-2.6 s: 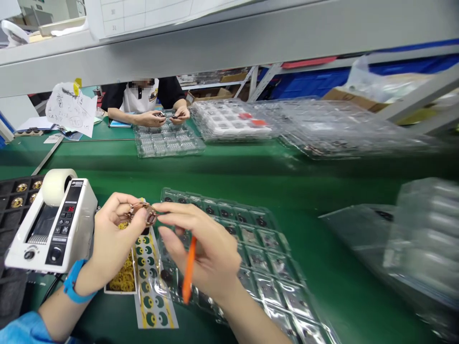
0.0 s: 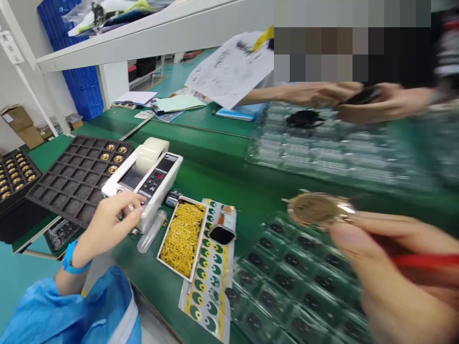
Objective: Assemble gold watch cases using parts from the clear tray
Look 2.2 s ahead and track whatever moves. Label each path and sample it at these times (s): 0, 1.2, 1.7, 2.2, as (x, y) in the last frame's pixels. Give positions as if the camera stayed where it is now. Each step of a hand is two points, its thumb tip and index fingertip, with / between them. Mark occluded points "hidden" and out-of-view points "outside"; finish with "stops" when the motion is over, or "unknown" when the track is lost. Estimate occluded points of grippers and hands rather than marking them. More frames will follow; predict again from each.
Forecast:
orange plastic pry stick: (427, 262) (415, 222) (431, 226) (422, 230)
gold watch case: (318, 210) (319, 216) (324, 216) (306, 228)
left hand: (142, 212)/(140, 224) (304, 213)/(282, 230) (264, 190)/(260, 200) (343, 252)/(370, 236)
right hand: (319, 229)/(315, 221) (383, 219)/(326, 234) (391, 220)/(332, 238) (392, 234)/(325, 242)

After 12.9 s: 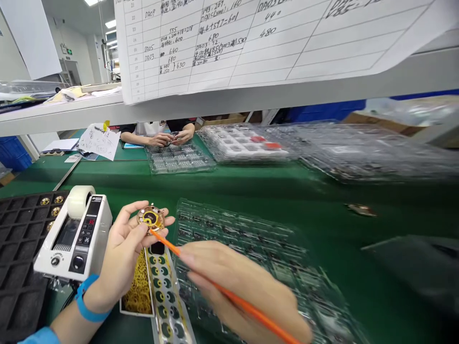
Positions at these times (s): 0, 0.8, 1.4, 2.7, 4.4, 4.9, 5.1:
orange plastic pry stick: (224, 290) (205, 281) hidden (192, 243) outside (262, 305) (246, 267)
gold watch case: (151, 220) (160, 219) (162, 224) (166, 225) hidden (137, 218) (143, 219)
left hand: (148, 218)/(148, 206) (161, 220)/(160, 204) (171, 232)/(166, 214) (176, 237)/(173, 213) unknown
right hand: (187, 263)/(171, 261) (175, 243)/(162, 240) unknown

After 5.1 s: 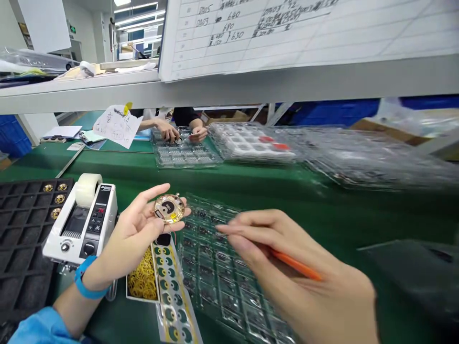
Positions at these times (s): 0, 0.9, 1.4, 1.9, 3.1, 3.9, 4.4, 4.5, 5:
orange plastic pry stick: (290, 263) (248, 226) (215, 232) (207, 252) (229, 269) (223, 269) (223, 268) (223, 267) (228, 275)
gold watch case: (170, 208) (193, 216) (181, 213) (174, 222) (182, 227) (179, 229) (179, 227) (179, 227) (181, 231)
small dark watch component: (222, 232) (191, 216) (177, 210) hidden hidden hidden hidden hidden hidden
left hand: (168, 215)/(172, 185) (189, 228)/(195, 199) (182, 214)/(180, 205) (168, 220)/(179, 226) (182, 229)/(191, 218) (180, 230)/(192, 220) (180, 229)/(192, 219) (180, 229)/(192, 221) (181, 233)/(195, 219)
right hand: (231, 233)/(219, 235) (203, 213)/(201, 222) (190, 213)/(192, 215) (193, 220)/(186, 219) (196, 221)/(193, 225) (192, 224)/(187, 226) (194, 223)/(187, 225) (194, 223)/(188, 224) (196, 225)/(192, 226)

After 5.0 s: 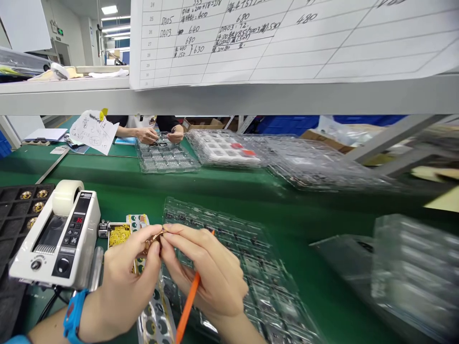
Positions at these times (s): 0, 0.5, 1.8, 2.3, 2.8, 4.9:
orange plastic pry stick: (194, 289) (188, 273) (167, 284) (174, 272) (200, 253) hidden
gold watch case: (153, 242) (153, 234) (126, 239) (133, 234) (145, 229) hidden
left hand: (153, 243)/(166, 230) (151, 235)/(157, 232) unknown
right hand: (167, 236)/(162, 237) (164, 230)/(163, 234) (138, 238)/(138, 236) (143, 243)/(147, 244) (164, 233)/(174, 249) unknown

